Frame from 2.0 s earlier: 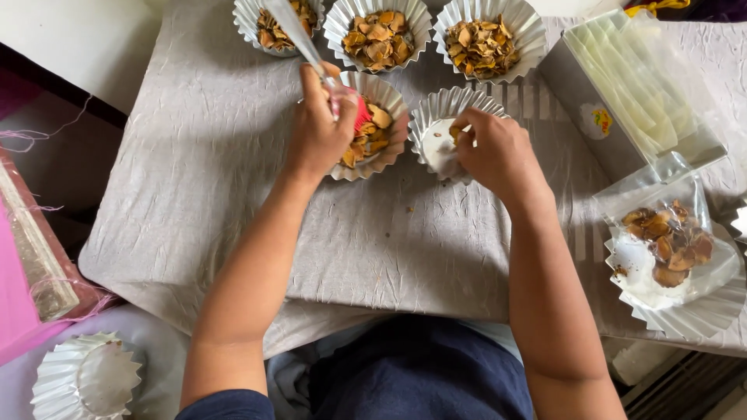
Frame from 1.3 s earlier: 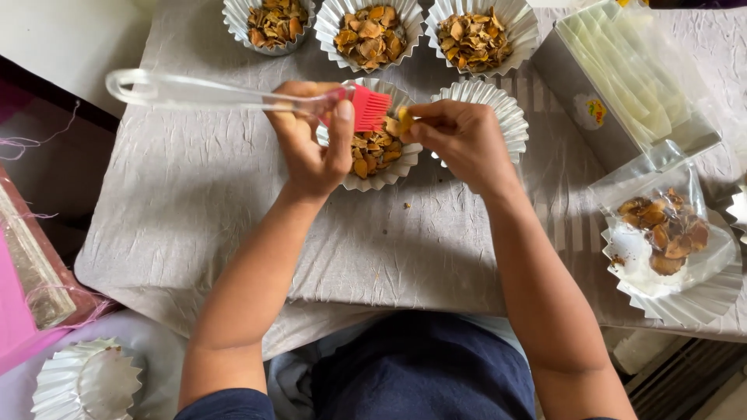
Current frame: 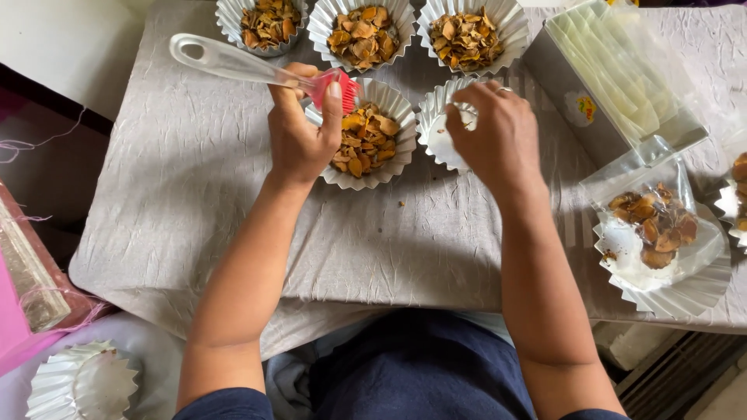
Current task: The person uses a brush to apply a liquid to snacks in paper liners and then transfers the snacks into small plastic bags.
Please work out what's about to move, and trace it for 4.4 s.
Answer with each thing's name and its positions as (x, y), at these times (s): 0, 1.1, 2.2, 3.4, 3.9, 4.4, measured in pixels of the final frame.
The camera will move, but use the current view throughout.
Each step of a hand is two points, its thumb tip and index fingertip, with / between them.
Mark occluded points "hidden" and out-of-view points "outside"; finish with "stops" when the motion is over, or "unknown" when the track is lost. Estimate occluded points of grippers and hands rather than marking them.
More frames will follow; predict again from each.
red silicone brush with clear handle: (266, 72) (284, 67) (259, 71) (274, 70) (270, 64) (234, 60)
left hand: (333, 90)/(313, 74) (344, 92)/(328, 78) (327, 86)/(311, 73) (337, 85)/(319, 75) (334, 82)/(315, 70) (305, 70)/(286, 62)
right hand: (451, 109)/(454, 97) (389, 134)/(379, 104) unknown

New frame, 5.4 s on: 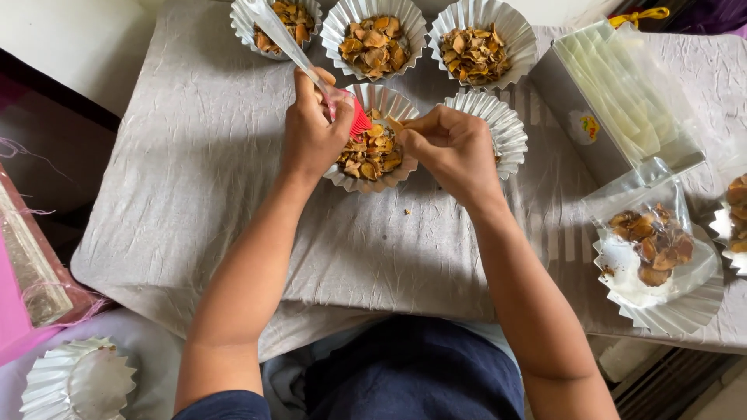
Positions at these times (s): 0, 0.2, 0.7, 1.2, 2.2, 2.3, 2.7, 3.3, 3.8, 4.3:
red silicone brush with clear handle: (303, 64) (253, 74) (257, 94) (272, 82) (261, 80) (263, 73) (294, 67) (282, 78) (272, 95) (285, 84)
tan dried slice: (396, 125) (401, 115) (446, 98) (472, 139) hidden hidden hidden hidden hidden hidden
orange-brown dried slice: hidden hidden hidden hidden (453, 115) (458, 120) (479, 140) stops
round dried slice: hidden hidden hidden hidden hidden hidden hidden (390, 137) (418, 118) (461, 135)
left hand: (344, 98)/(330, 81) (334, 94)/(316, 80) (335, 95)/(314, 85) (339, 97)/(318, 83) (333, 96)/(315, 83) (329, 92)/(309, 78) (338, 96)/(324, 82) (346, 100)/(332, 88) stops
right hand: (401, 136)/(403, 135) (410, 127)/(413, 129) (448, 122)/(450, 122) (379, 163)/(373, 149) (464, 121)/(460, 116) (468, 125)/(468, 116) (390, 156)/(382, 132) (398, 137)/(394, 118) (428, 120)/(429, 107) (393, 150)/(373, 126)

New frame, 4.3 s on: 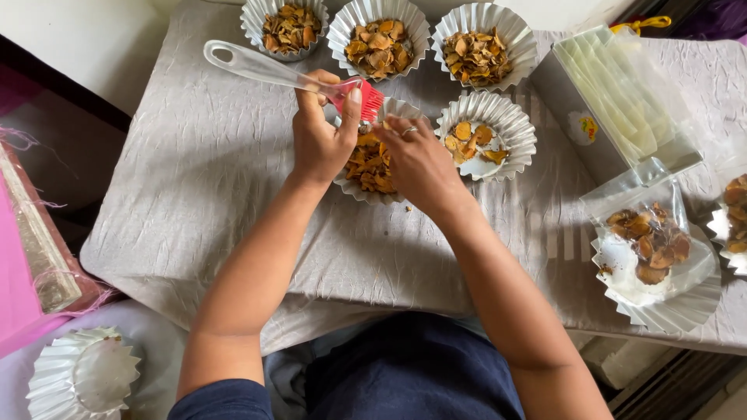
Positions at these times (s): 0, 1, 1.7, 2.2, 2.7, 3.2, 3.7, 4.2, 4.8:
red silicone brush with clear handle: (294, 78) (333, 122) (294, 104) (280, 119) (295, 113) (324, 122) (302, 115) (302, 106) (296, 136)
orange dried slice: hidden (420, 122) (484, 135) (484, 135) (484, 135) hidden hidden hidden hidden
thin dried slice: hidden hidden hidden (399, 131) (397, 128) (413, 116) (452, 96) hidden hidden
left hand: (355, 97)/(336, 82) (388, 121)/(383, 107) (358, 99)/(350, 81) (358, 107)/(345, 91) (363, 101)/(352, 84) (378, 116)/(375, 99) (366, 111)/(360, 94) (364, 105)/(358, 91) (367, 118)/(354, 97)
right hand: (396, 146)/(377, 122) (417, 125)/(412, 113) (373, 169)/(370, 153) (404, 133)/(397, 124) (400, 139)/(400, 124) (417, 121)/(416, 109) (461, 110)/(455, 109) (398, 176)/(399, 160) (421, 125)/(414, 125)

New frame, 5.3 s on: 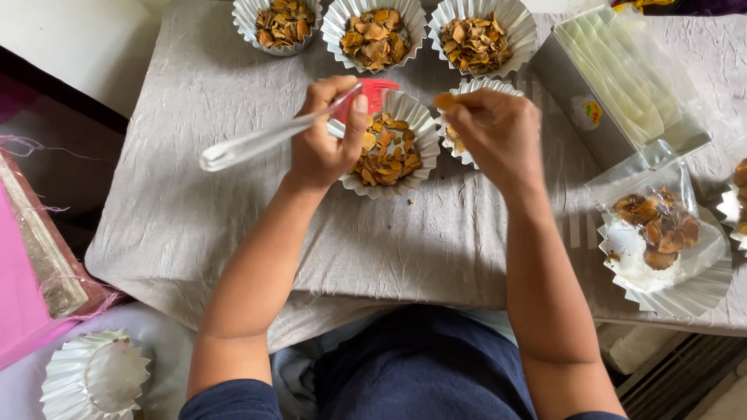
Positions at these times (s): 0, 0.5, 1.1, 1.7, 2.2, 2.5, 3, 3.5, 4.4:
red silicone brush with clear handle: (299, 125) (301, 120) (278, 118) (287, 127) (292, 108) (292, 107) (294, 108) (293, 109) (304, 121)
round golden dried slice: (445, 102) (468, 137) (468, 137) hidden hidden hidden hidden hidden hidden
small golden dried slice: hidden hidden (390, 135) (412, 123) (447, 122) (466, 121) hidden hidden hidden
left hand: (366, 106)/(361, 88) (364, 103)/(354, 83) (356, 107)/(345, 88) (374, 115)/(368, 98) (362, 103)/(354, 86) (362, 102)/(355, 85) (363, 101)/(353, 83) (363, 100)/(354, 82) (387, 117)/(378, 98)
right hand: (456, 112)/(450, 106) (382, 179)/(387, 158) (390, 141)/(386, 131) (406, 127)/(401, 118) (492, 114)/(477, 123) (470, 127)/(476, 137) (384, 169)/(380, 158) (397, 153)/(386, 150) (418, 115)/(419, 103)

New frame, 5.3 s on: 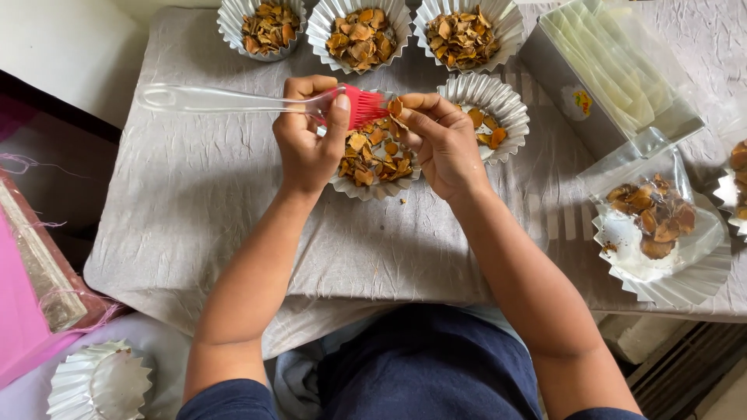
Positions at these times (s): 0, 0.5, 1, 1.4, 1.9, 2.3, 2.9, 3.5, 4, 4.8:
red silicone brush with clear handle: (266, 103) (274, 112) (266, 108) (263, 110) (262, 110) (288, 126) (254, 117) (263, 116) (265, 115) (274, 102)
small orange-brown dried slice: (394, 106) (409, 98) hidden hidden hidden hidden hidden hidden hidden hidden
golden dried slice: hidden hidden hidden hidden hidden (393, 111) (474, 116) hidden hidden hidden
left hand: (341, 103)/(332, 87) (349, 107)/(340, 95) (339, 101)/(330, 85) (337, 101)/(327, 87) (337, 102)/(328, 88) (355, 111)/(349, 94) (332, 101)/(321, 85) (334, 101)/(324, 83) (337, 101)/(326, 86) (339, 97)/(330, 82)
right hand: (403, 114)/(404, 105) (418, 104)/(418, 96) (457, 102)/(454, 89) (374, 165)/(389, 155) (380, 140)/(378, 139) (396, 106)/(379, 107) (454, 103)/(451, 111) (356, 175)/(351, 156) (381, 149)/(369, 143) (466, 106)/(464, 87)

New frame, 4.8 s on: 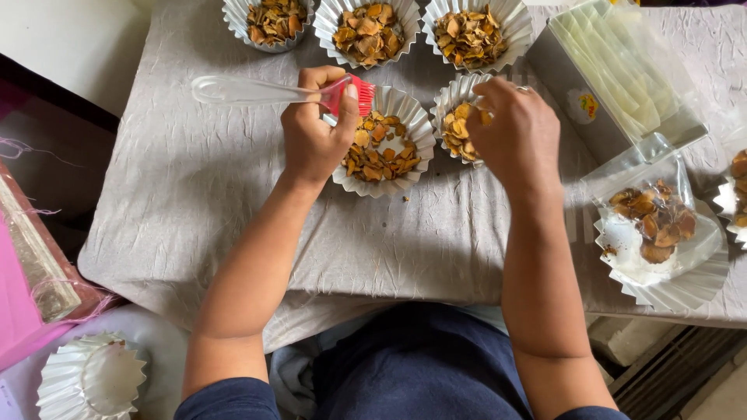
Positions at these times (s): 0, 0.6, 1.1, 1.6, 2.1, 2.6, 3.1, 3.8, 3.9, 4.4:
red silicone brush with clear handle: (285, 93) (278, 92) (261, 94) (269, 80) (270, 80) (264, 90) (270, 79) (280, 81) (280, 82) (273, 80)
small brown dried slice: hidden hidden (383, 127) (444, 92) hidden hidden hidden hidden hidden hidden
small brown dried slice: hidden hidden hidden hidden hidden (383, 121) (456, 83) hidden hidden hidden
right hand: (476, 106)/(475, 86) (385, 179)/(384, 155) (386, 131)/(381, 119) (439, 106)/(443, 94) (374, 172)/(375, 151) (387, 131)/(384, 120) (455, 93)/(455, 84) (384, 162)/(385, 161) (385, 160)/(385, 157) (392, 132)/(395, 127)

